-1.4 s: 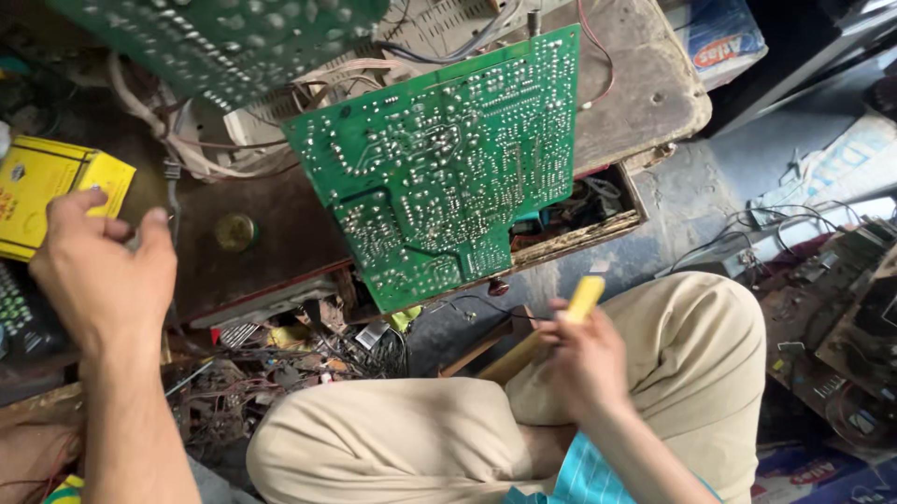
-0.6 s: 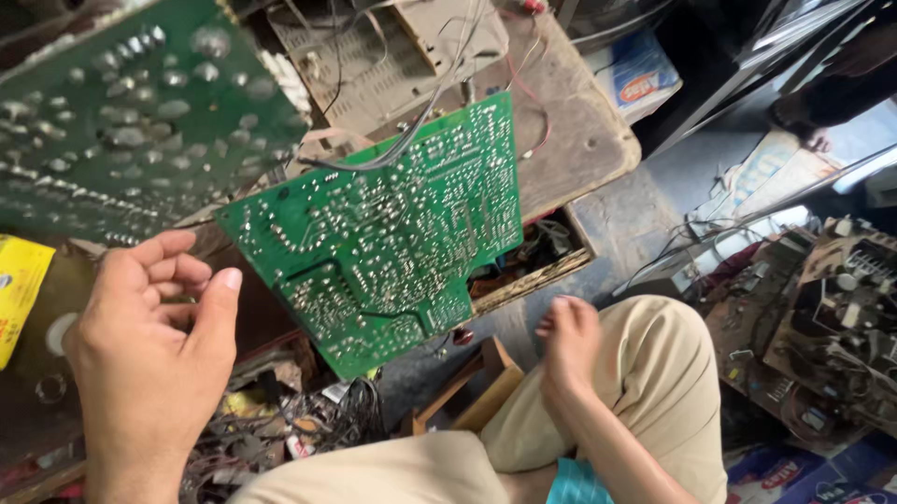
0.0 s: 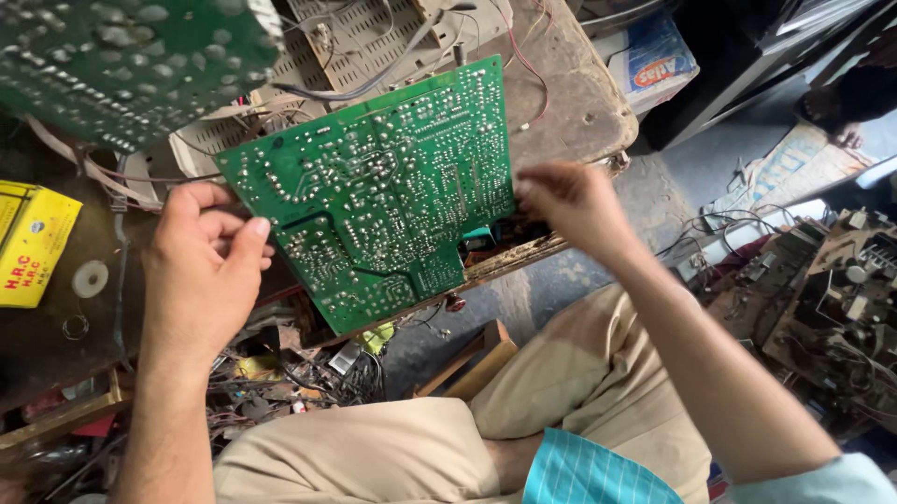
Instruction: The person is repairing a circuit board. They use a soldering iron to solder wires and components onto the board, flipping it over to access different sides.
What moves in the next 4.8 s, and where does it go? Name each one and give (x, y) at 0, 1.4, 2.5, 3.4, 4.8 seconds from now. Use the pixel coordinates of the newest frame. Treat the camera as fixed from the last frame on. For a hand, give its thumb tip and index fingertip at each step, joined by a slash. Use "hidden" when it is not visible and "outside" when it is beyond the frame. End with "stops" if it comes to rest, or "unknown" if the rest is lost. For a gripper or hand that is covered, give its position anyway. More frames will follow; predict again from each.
large green and tan circuit board: (381, 193) (404, 239) (392, 264) (346, 249) (313, 267)
wooden tool drawer: (516, 241) (516, 241) (516, 241) (491, 288) (441, 321)
left hand: (255, 218)/(230, 199) (270, 279)/(238, 280) (416, 392)/(384, 337) (319, 334)/(318, 312) (308, 315)/(319, 302)
right hand: (520, 184)/(515, 166) (577, 241)/(588, 223) (477, 331)/(461, 316) (542, 353)/(528, 329) (454, 334)/(430, 333)

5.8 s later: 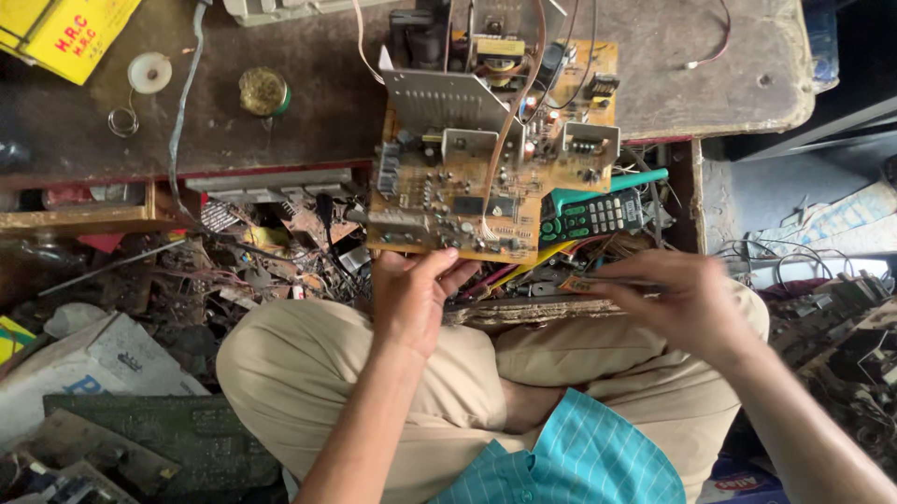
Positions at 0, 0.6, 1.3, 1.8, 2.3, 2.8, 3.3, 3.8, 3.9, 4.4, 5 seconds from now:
large green and tan circuit board: (491, 140) (516, 113) (503, 123) (509, 138) (509, 135) stops
metal tweezers: (624, 284) (615, 184) (613, 187) (579, 184) (570, 187) (600, 184) (594, 192) (591, 194) (593, 193) (605, 197) (591, 195)
left hand: (451, 248)/(447, 224) (529, 152)/(486, 125) (468, 225)/(444, 232) (459, 214)/(446, 164) (455, 208)/(459, 131) (455, 205)/(460, 124) (456, 207)/(454, 130) (460, 197)/(450, 130) (458, 195)/(445, 134) (461, 192)/(441, 141) (455, 192)/(436, 139)
right hand: (610, 293)/(606, 272) (608, 184)/(629, 168) (605, 186)/(634, 174) (580, 181)/(604, 173) (569, 186)/(605, 170) (601, 190)/(649, 156) (586, 191)/(630, 168) (585, 191)/(629, 170) (586, 192)/(629, 171) (602, 194)/(648, 177) (582, 191)/(627, 172)

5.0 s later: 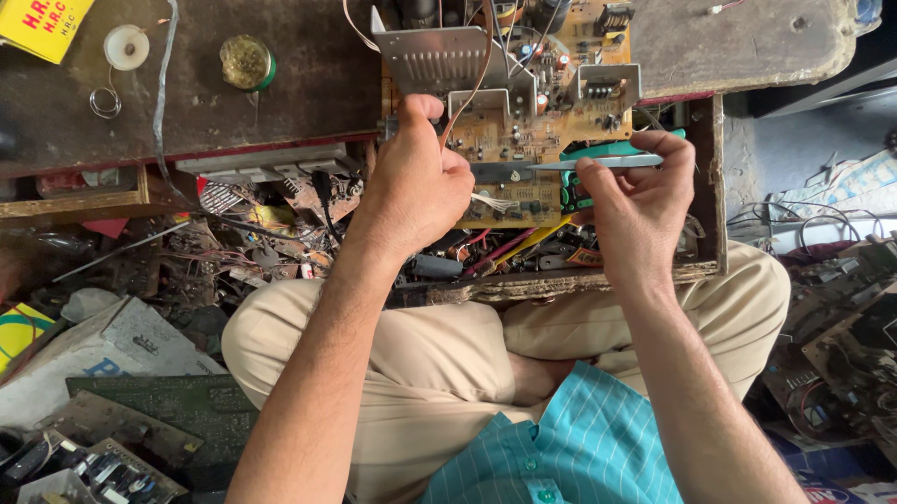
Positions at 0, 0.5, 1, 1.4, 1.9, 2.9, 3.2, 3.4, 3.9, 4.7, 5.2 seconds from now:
large green and tan circuit board: (505, 98) (503, 100) (511, 97) (510, 93) (509, 93) (529, 115) (551, 125) (577, 121) (618, 181) (567, 41) (542, 65)
metal tweezers: (597, 164) (573, 159) (556, 164) (555, 159) (560, 157) hidden hidden hidden hidden hidden hidden
wooden tool drawer: (558, 227) (558, 227) (558, 227) (558, 227) (558, 227) (579, 204) (598, 173) stops
left hand: (452, 167)/(431, 112) (450, 169)/(428, 112) (458, 164)/(438, 108) (458, 163)/(439, 111) (462, 160)/(441, 103) (433, 247)/(441, 233) (489, 270)/(488, 253) (489, 267)/(500, 252) (394, 245)/(387, 207) (421, 106)/(409, 75) (402, 110)/(389, 83)
right hand: (588, 160)/(636, 138) (568, 156)/(606, 139) (554, 162)/(587, 152) (556, 156)/(594, 146) (559, 160)/(598, 146) (542, 253)/(555, 250) (535, 307)/(546, 234) (531, 275)/(511, 199) (862, 145)/(848, 82) outside outside

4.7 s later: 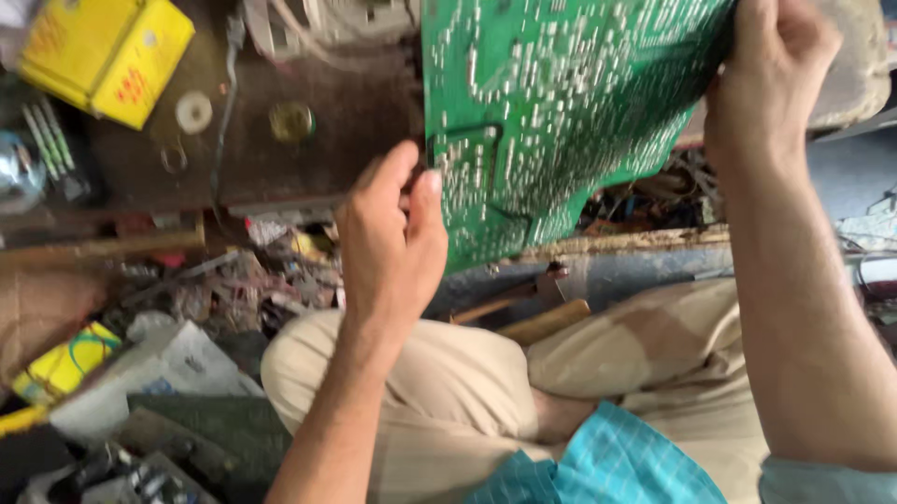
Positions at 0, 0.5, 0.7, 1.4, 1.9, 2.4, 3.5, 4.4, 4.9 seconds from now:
large green and tan circuit board: (561, 112) (541, 131) (563, 125) (552, 130) (547, 118) (538, 111) (605, 119) (596, 121) (589, 126)
white spool of desoldering wick: (193, 112) (193, 112) (193, 112) (190, 96) (411, 185) (465, 156) (833, 159) (795, 146) (796, 150)
left hand: (430, 177)/(420, 152) (417, 177)/(406, 155) (425, 187)/(415, 155) (194, 101)/(172, 97) (393, 202)/(387, 190) (424, 168)/(409, 157) (701, 152)/(683, 136) (677, 164)/(679, 145) (680, 160)/(672, 136)
right hand: outside/(721, 48) (728, 0)/(712, 35) (758, 30)/(728, 29) (793, 158)/(792, 145) (675, 155)/(666, 155) (688, 143)/(669, 173) (613, 298)/(606, 307) (511, 221)/(515, 209) (675, 312)/(650, 304)

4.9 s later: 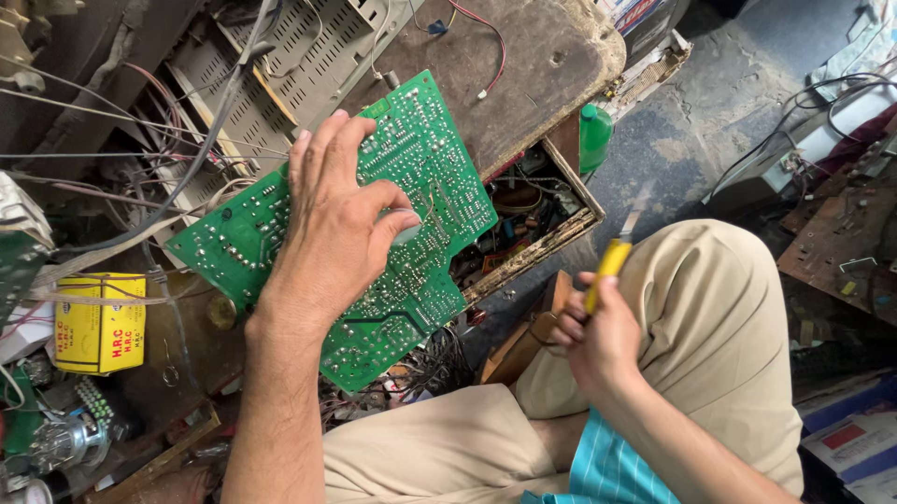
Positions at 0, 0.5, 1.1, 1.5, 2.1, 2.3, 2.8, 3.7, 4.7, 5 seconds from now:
yellow soldering iron: (612, 263) (660, 204) (559, 285) (531, 289) (531, 282) (535, 286) (526, 279) stops
white spool of desoldering wick: (404, 228) (410, 228) (405, 224) (390, 211) hidden hidden hidden hidden (406, 234) (406, 235)
left hand: (420, 226)/(399, 216) (424, 220)/(413, 205) (414, 207)/(396, 207) (404, 202)/(388, 205) (403, 200)/(384, 208) (403, 201)/(385, 207) (402, 201)/(385, 205) (412, 208)/(397, 195) (414, 227)/(399, 215) (415, 228)/(400, 216)
right hand: (610, 275)/(585, 282) (675, 266)/(678, 192) (567, 304)/(571, 283) (536, 310)/(540, 292) (542, 303)/(547, 281) (553, 302)/(559, 282) (545, 294)/(550, 276) (537, 295)/(545, 277) stops

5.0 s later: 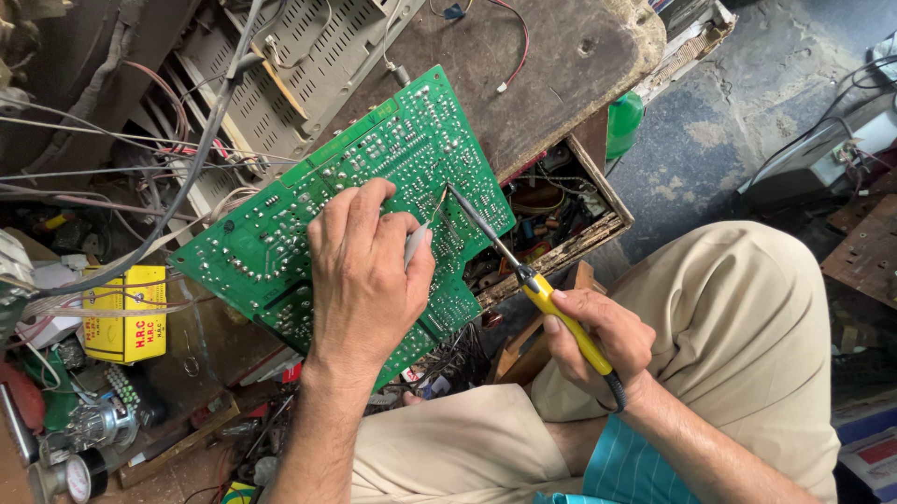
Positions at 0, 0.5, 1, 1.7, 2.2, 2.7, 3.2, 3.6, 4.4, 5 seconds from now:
large green and tan circuit board: (370, 231) (369, 227) (367, 223) (358, 249) (358, 249) (358, 249) (358, 249) (358, 249) (339, 256) (340, 254)
yellow soldering iron: (540, 291) (541, 290) (547, 291) (392, 461) (219, 462) (231, 431) outside (531, 414) (531, 347) (519, 342)
white spool of desoldering wick: (416, 246) (417, 245) (411, 246) outside (220, 393) (221, 396) (144, 458) (294, 350) (348, 261) (353, 265)
left hand: (426, 238)/(410, 226) (428, 237)/(411, 227) (422, 238)/(405, 228) outside (211, 387)/(225, 380) (214, 392)/(230, 387) (138, 452)/(143, 440) (303, 355)/(278, 349) (369, 252)/(350, 245) (367, 248)/(348, 252)
right hand: (552, 310)/(562, 293) (553, 308)/(563, 292) (568, 311)/(575, 292) (419, 488)/(404, 466) (238, 481)/(215, 468) (245, 447)/(230, 427) outside (536, 448)/(539, 440) (550, 368)/(563, 359) (533, 362)/(544, 350)

